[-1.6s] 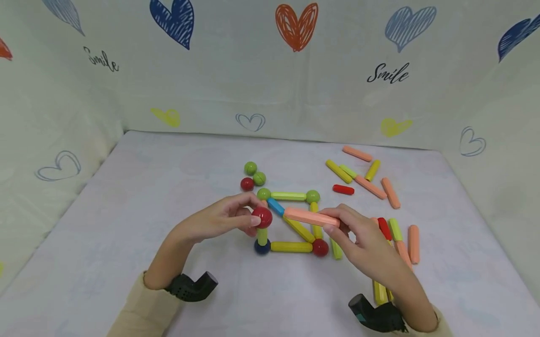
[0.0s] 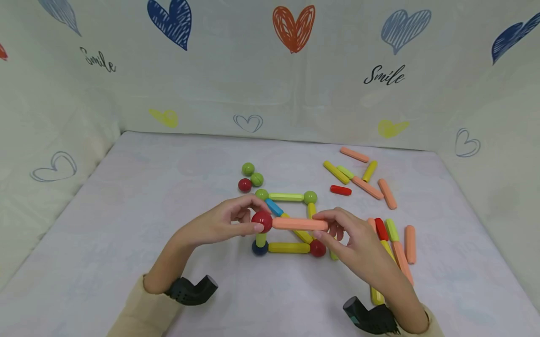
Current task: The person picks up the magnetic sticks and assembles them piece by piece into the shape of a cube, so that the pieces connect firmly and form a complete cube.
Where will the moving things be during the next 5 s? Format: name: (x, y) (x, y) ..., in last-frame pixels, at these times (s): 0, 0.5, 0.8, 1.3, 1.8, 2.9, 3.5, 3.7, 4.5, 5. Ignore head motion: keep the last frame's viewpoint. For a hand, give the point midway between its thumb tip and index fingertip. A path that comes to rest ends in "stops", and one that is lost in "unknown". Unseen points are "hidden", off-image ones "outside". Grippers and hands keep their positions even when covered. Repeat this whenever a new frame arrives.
green magnetic ball: (256, 180) (256, 180) (256, 180) (256, 180) (256, 180) (261, 178) (325, 189) (345, 207) (337, 227) (334, 221)
left hand: (263, 224) (273, 229) (276, 229) (276, 228) stops
right hand: (313, 230) (311, 230) (311, 231) (295, 213) (266, 183) (259, 177) (325, 190) (346, 207) (336, 228) (338, 222)

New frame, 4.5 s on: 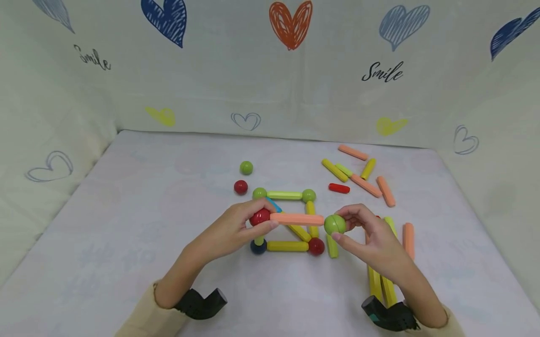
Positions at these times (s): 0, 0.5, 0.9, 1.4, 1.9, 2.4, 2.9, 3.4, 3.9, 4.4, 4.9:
long peach magnetic stick: (298, 219) (296, 218) (295, 216) (295, 217) (295, 216) (294, 217) (295, 217) (295, 217) (295, 217) (294, 217) (298, 207)
green magnetic ball: (335, 226) (332, 220) (330, 218) (330, 219) (331, 219) (331, 219) (331, 219) (331, 219) (331, 218) (331, 218) (333, 211)
long peach magnetic stick: (369, 236) (369, 236) (369, 236) (369, 236) (365, 233) (364, 219) (353, 215) (323, 237) (323, 235) (322, 234) (324, 229)
long yellow magnetic stick: (375, 280) (375, 280) (375, 280) (375, 280) (375, 276) (372, 265) (370, 255) stops
right hand: (334, 227) (336, 221) (367, 211) (373, 231) (363, 236) (363, 220) (351, 215) (324, 235) (317, 239) (315, 247) (316, 244)

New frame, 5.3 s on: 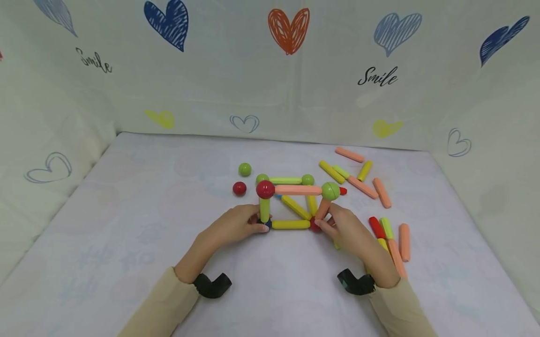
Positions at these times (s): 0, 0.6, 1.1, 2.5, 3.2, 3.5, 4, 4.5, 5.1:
magnetic stick and ball frame: (291, 203) (288, 190) stops
long peach magnetic stick: (299, 190) (292, 174) stops
green magnetic ball: (331, 191) (322, 174) stops
long peach magnetic stick: (322, 210) (316, 194) stops
short lime magnetic stick: (337, 245) (337, 245) (337, 245) (287, 195) (278, 191) stops
left hand: (264, 229) (264, 189) (264, 174) (264, 170) (265, 171) (264, 171) (264, 171) (263, 172) (265, 180)
right hand: (315, 225) (310, 209) (325, 216) (284, 200) (279, 198) (281, 198) (305, 199) (373, 186) (390, 198)

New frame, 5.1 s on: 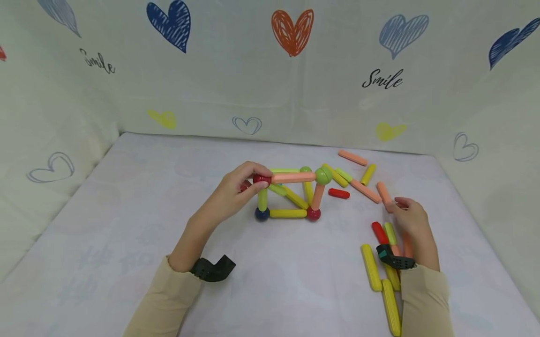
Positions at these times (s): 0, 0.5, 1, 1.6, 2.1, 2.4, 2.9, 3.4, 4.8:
long peach magnetic stick: (385, 196) (385, 197) (392, 194) (339, 207) (301, 214) (300, 212) (297, 216) (314, 211) (294, 207)
right hand: (394, 203) (390, 206) (396, 204) (335, 220) (306, 227) (304, 224) (304, 223) (308, 218) (289, 213)

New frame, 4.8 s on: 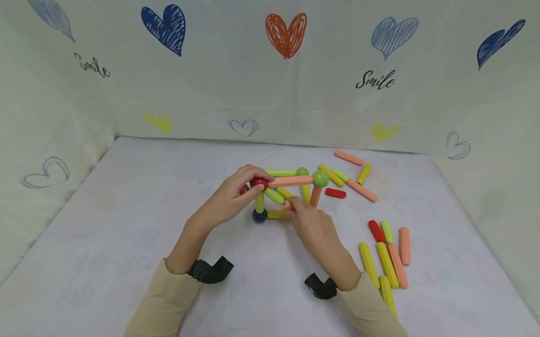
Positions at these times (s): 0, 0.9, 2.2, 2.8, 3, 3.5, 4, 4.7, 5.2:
long peach magnetic stick: (290, 181) (290, 182) (292, 188) (279, 184) (278, 184) (279, 184) (278, 186) (264, 169) (260, 161)
green magnetic ball: (321, 179) (320, 179) (324, 190) (301, 207) (300, 207) (302, 207) (300, 208) (275, 193) (265, 185)
long peach magnetic stick: (316, 197) (314, 197) (317, 206) (294, 223) (293, 225) (295, 226) (293, 227) (271, 211) (262, 204)
short lime magnetic stick: (274, 196) (274, 195) (276, 198) (268, 186) (267, 185) (268, 185) (267, 187) (257, 172) hidden
long peach magnetic stick: (291, 207) (295, 206) (296, 211) (279, 212) (278, 212) (279, 213) (279, 214) (264, 198) (258, 196)
short red magnetic stick: (336, 193) (336, 193) (336, 193) (341, 215) (344, 217) (339, 211) (338, 213) (365, 226) (368, 222)
left hand: (265, 185) (265, 188) (258, 217) (252, 198) (257, 211) (279, 233) (289, 240) (271, 206) (261, 210)
right hand: (285, 213) (313, 209) (311, 217) (289, 237) (299, 228) (332, 213) (332, 217) (357, 215) (368, 211)

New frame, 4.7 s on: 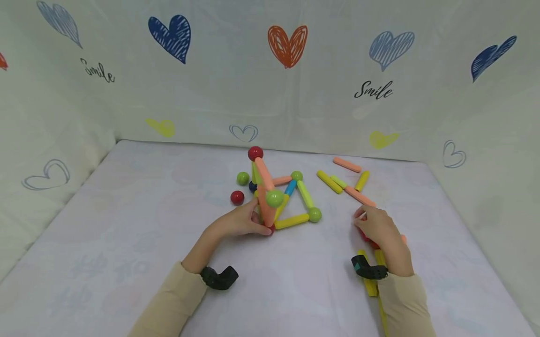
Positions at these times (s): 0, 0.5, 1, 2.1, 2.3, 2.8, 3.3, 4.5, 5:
green magnetic ball: (274, 198) (265, 190) (266, 188) (264, 197) stops
long peach magnetic stick: (270, 216) (262, 209) (263, 207) (261, 216) stops
long yellow magnetic stick: (368, 274) (368, 274) (364, 273) (311, 199) (301, 198) (289, 200) (291, 197) stops
left hand: (270, 210) (260, 215) (261, 214) (269, 199) (271, 200) (266, 199) (259, 189) (230, 193) (230, 197)
right hand: (355, 221) (366, 218) (365, 284) (326, 206) (313, 206) (300, 206) (308, 204) (314, 206) (315, 205)

